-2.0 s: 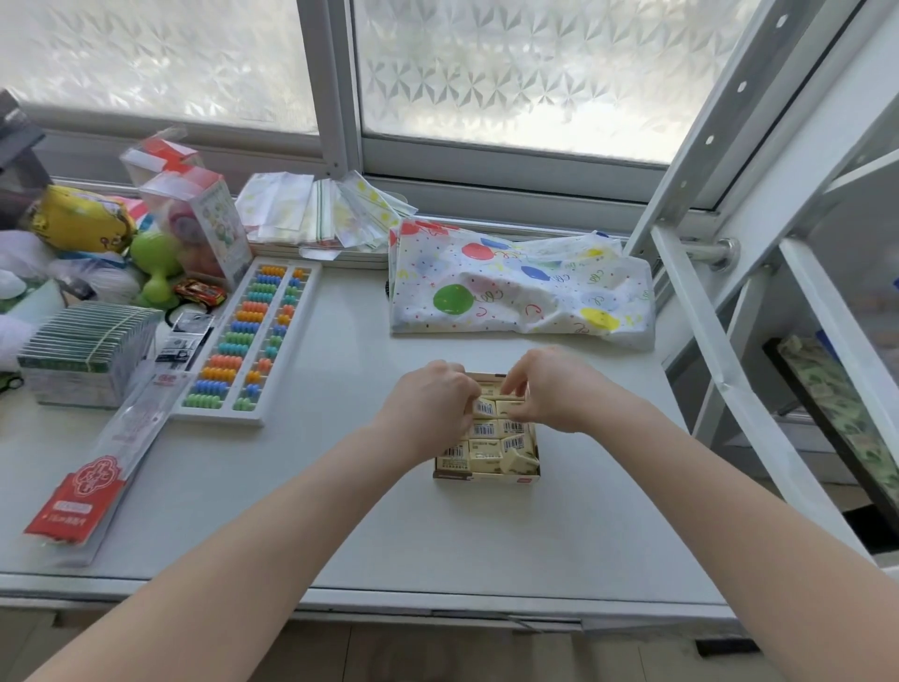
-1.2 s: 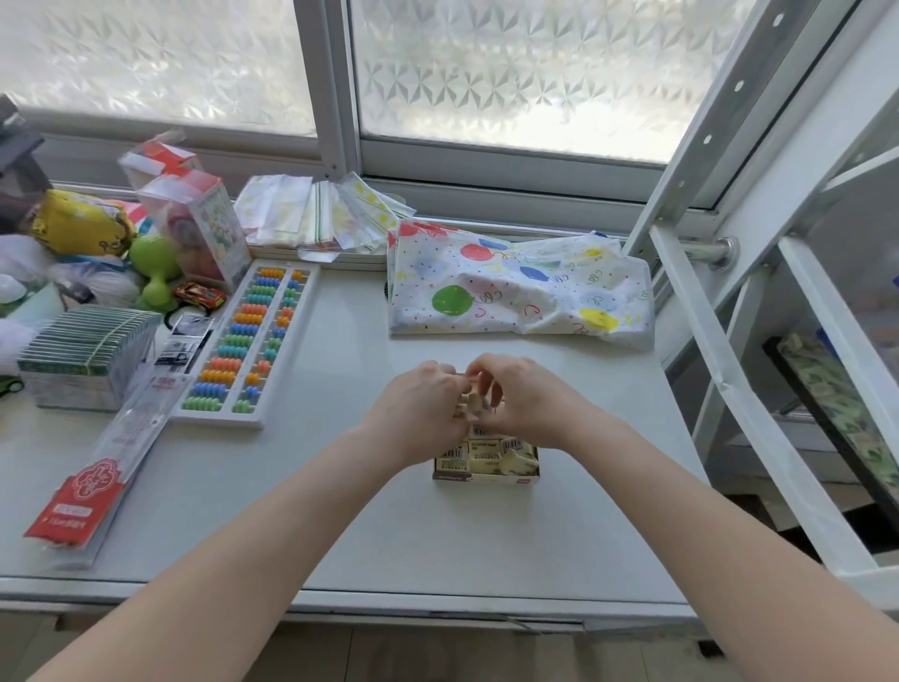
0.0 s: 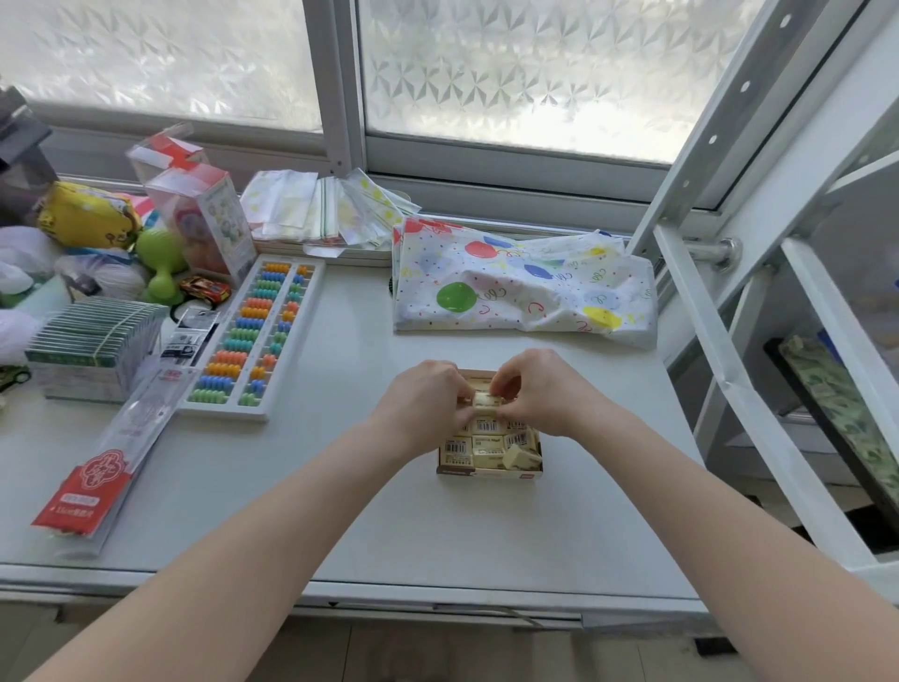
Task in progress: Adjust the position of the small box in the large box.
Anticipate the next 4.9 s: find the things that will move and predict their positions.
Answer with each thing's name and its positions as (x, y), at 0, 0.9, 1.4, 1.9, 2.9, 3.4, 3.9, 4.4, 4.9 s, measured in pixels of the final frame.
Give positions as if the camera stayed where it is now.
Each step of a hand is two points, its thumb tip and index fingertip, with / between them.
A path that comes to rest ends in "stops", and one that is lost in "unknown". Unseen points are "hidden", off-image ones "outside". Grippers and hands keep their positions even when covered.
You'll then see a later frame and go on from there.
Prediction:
small cream eraser box: hidden (456, 425) (456, 425) (456, 425) (477, 390) (491, 395) (472, 365) (484, 396) (456, 413)
left hand: (478, 402)/(470, 406) (457, 400)/(466, 382) (462, 410)/(452, 384) (459, 395)/(446, 389) (473, 376)/(438, 402) (476, 410)/(482, 385) (474, 377)/(479, 377) (472, 389)/(487, 386) (450, 414)/(457, 396)
right hand: (494, 409)/(490, 399) (490, 407)/(482, 355) (489, 407)/(496, 386) (506, 409)/(506, 392) (469, 408)/(460, 399) (493, 391)/(484, 393) (479, 385)/(486, 381) (481, 406)/(472, 389) (440, 429)/(452, 414)

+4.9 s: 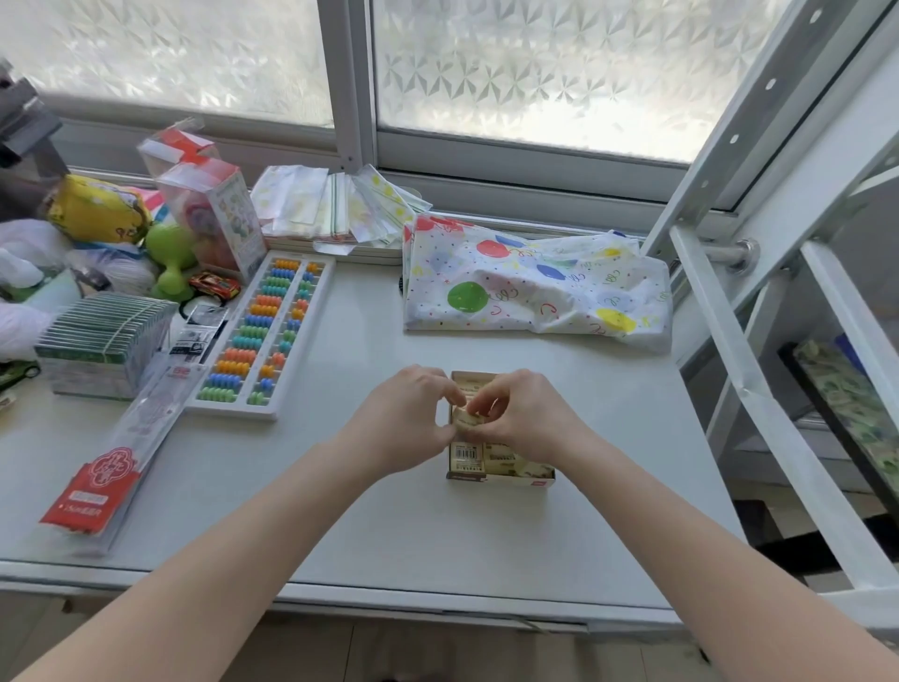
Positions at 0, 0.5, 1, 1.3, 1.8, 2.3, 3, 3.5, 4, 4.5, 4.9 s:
small cream eraser box: (497, 428) (497, 428) (497, 428) (494, 426) (515, 384) (510, 388) (510, 397) (500, 421) stops
left hand: (462, 417)/(469, 399) (461, 417)/(471, 418) (489, 423)/(490, 382) (485, 426)/(486, 385) (505, 408)/(527, 357) (505, 405)/(515, 375) (504, 400)/(504, 383) (468, 408)/(481, 364) (474, 411)/(472, 372) stops
right hand: (452, 432)/(463, 417) (470, 423)/(460, 419) (501, 426)/(497, 419) (500, 439)/(499, 419) (526, 378)/(514, 387) (522, 390)/(517, 382) (498, 413)/(506, 392) (486, 432)/(500, 422) (494, 429)/(492, 419) stops

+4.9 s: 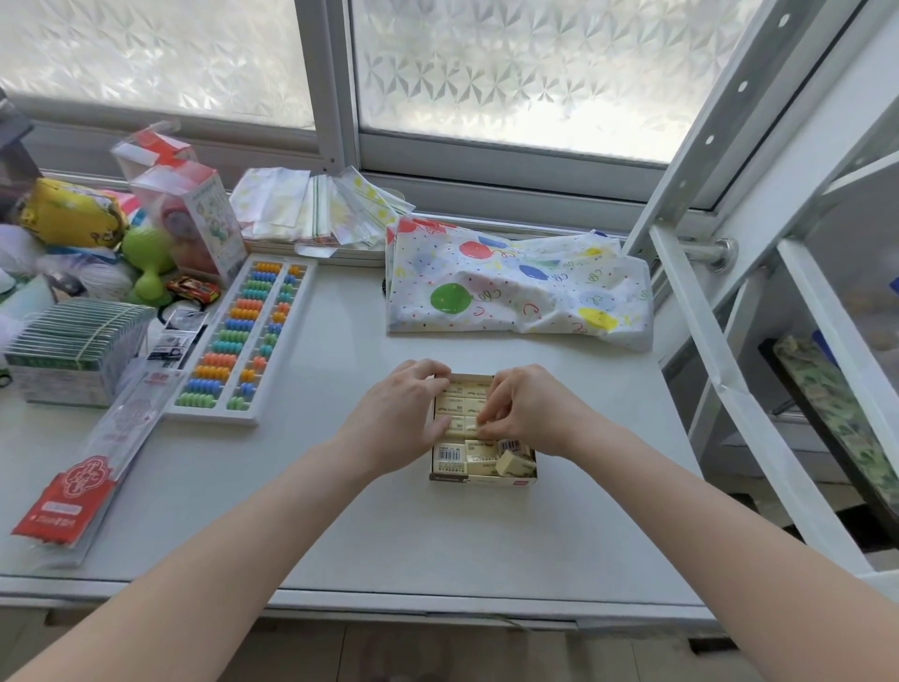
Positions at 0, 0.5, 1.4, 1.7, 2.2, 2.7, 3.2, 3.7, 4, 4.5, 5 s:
small cream eraser box: (510, 429) (510, 429) (509, 409) (515, 403) (505, 400) (512, 424) (512, 426) hidden hidden hidden hidden
small cream eraser box: (515, 464) (515, 464) (515, 464) (515, 464) (515, 464) (515, 464) (515, 464) (513, 460) (513, 437) (503, 428) (501, 426)
left hand: (456, 411)/(454, 375) (493, 422)/(498, 402) (467, 423)/(499, 407) (512, 424)/(529, 372) (507, 414)/(502, 389) (472, 424)/(484, 398) (470, 424)/(483, 400) (474, 433)/(483, 405) (477, 433)/(483, 407) (508, 424)/(512, 409) (494, 444)/(497, 403)
right hand: (476, 431)/(476, 422) (520, 419)/(514, 416) (511, 424)/(519, 408) (526, 391)/(503, 413) (509, 416)/(505, 395) (506, 433)/(506, 418) (505, 433)/(507, 421) (505, 457)/(512, 442) (513, 439)/(513, 428) (499, 437)/(495, 425) (513, 447)/(511, 417)

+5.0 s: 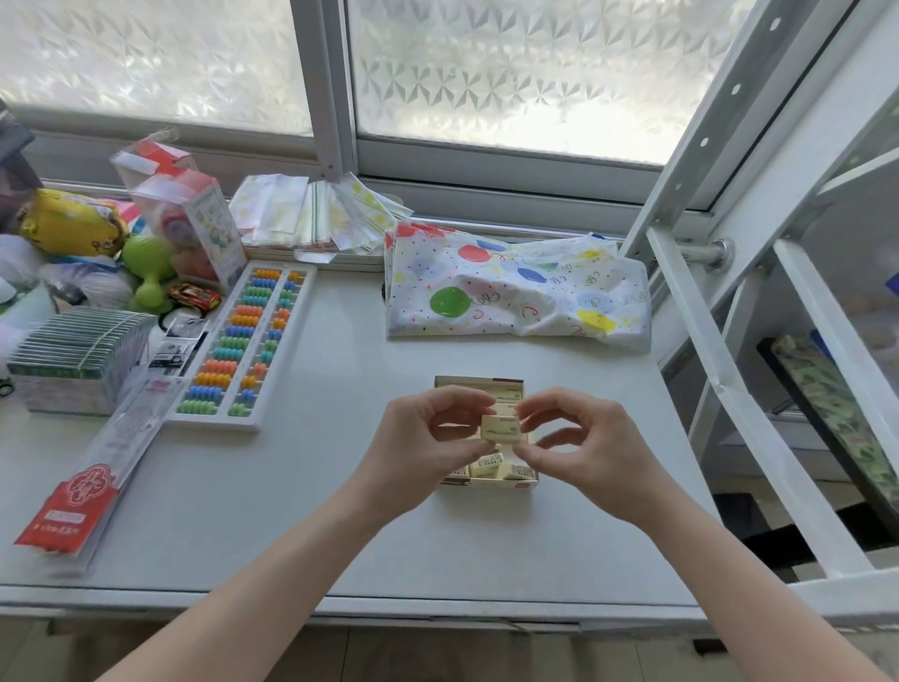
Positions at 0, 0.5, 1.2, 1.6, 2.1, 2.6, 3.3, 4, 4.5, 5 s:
small cream eraser box: (501, 429) (516, 441) (513, 447) (512, 446) (512, 448) (512, 451) hidden hidden hidden hidden
small cream eraser box: (483, 440) (483, 439) (486, 441) (486, 442) (481, 440) (499, 392) (480, 432) (489, 439) (479, 443) (483, 445)
left hand: (494, 447)/(497, 406) (475, 439)/(491, 425) (474, 435)/(487, 434) (476, 432)/(487, 433) (457, 446)/(465, 417) (465, 435)/(469, 399) (490, 445)/(477, 414) (496, 456)/(497, 449) (488, 439)/(488, 426) (483, 445)/(498, 425)
right hand: (513, 449)/(511, 420) (514, 448)/(512, 432) (512, 461)/(513, 447) (507, 456)/(508, 446) (484, 437)/(479, 425) (508, 392)/(504, 365) (484, 443)/(482, 421) (484, 449)/(485, 433) (478, 442)/(483, 431) (501, 473)/(514, 462)

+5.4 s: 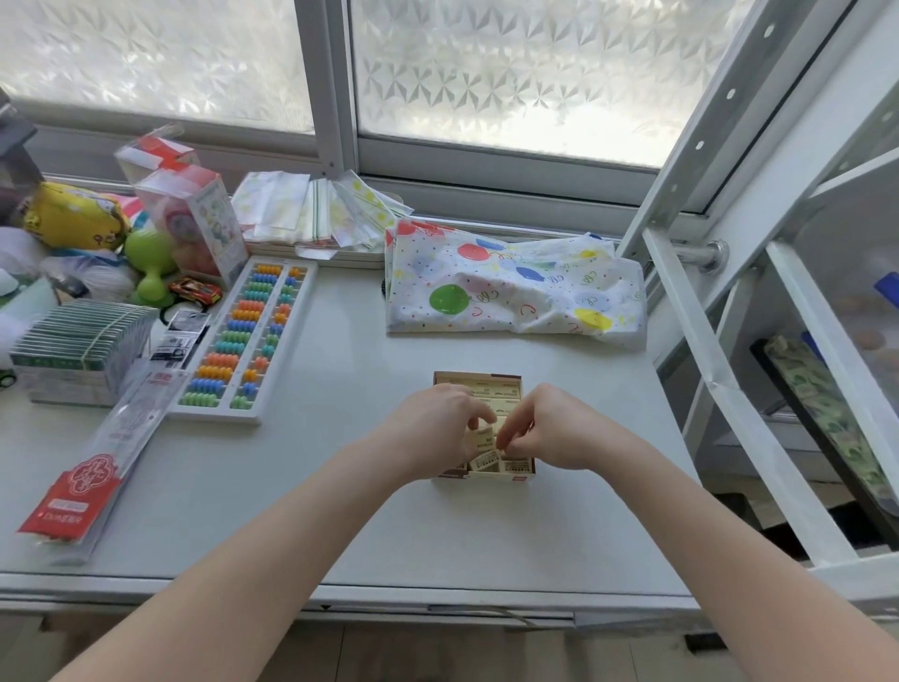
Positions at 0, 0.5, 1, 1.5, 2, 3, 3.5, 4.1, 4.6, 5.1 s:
left hand: (485, 437)/(501, 414) (479, 441)/(487, 413) (481, 447)/(490, 441) (500, 451)/(495, 444) (489, 455)/(490, 444) (481, 454)/(489, 454) (466, 436)/(476, 413) (457, 438)/(471, 428) (475, 435)/(461, 433) (456, 436)/(463, 428)
right hand: (506, 446)/(494, 449) (499, 449)/(494, 444) (496, 460)/(498, 454) (505, 455)/(497, 461) (495, 450)/(501, 457) (510, 467)/(514, 460) (478, 450)/(476, 430) (482, 453)/(481, 440) (467, 451)/(471, 435) (463, 432)/(477, 429)

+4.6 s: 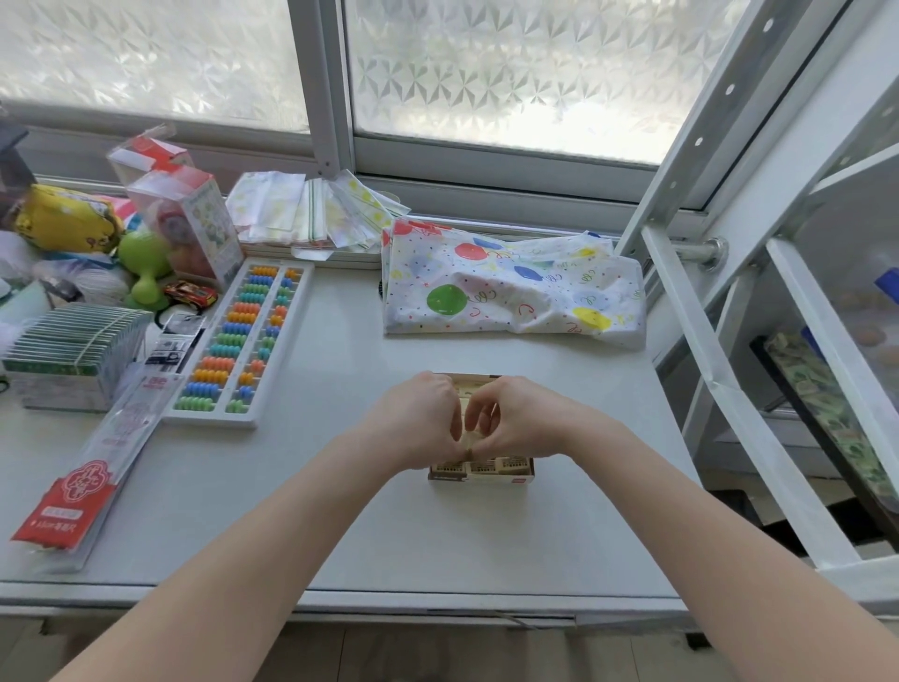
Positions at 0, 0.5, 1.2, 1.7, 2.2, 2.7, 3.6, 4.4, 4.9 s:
small cream eraser box: hidden hidden (449, 444) (451, 445) (469, 415) (464, 401) (473, 376) (449, 446) (443, 449)
left hand: (473, 437)/(460, 435) (455, 438)/(462, 430) (464, 447)/(460, 427) (462, 444)/(449, 429) (466, 413)/(457, 416) (459, 420)/(470, 392) (440, 357)/(444, 340) (437, 438)/(440, 445) (437, 440)/(446, 445)
right hand: (466, 453)/(469, 437) (461, 434)/(476, 432) (478, 455)/(476, 437) (485, 451)/(490, 435) (468, 433)/(458, 411) (481, 425)/(473, 400) (469, 389)/(475, 375) (454, 446)/(451, 445) (452, 472)/(451, 472)

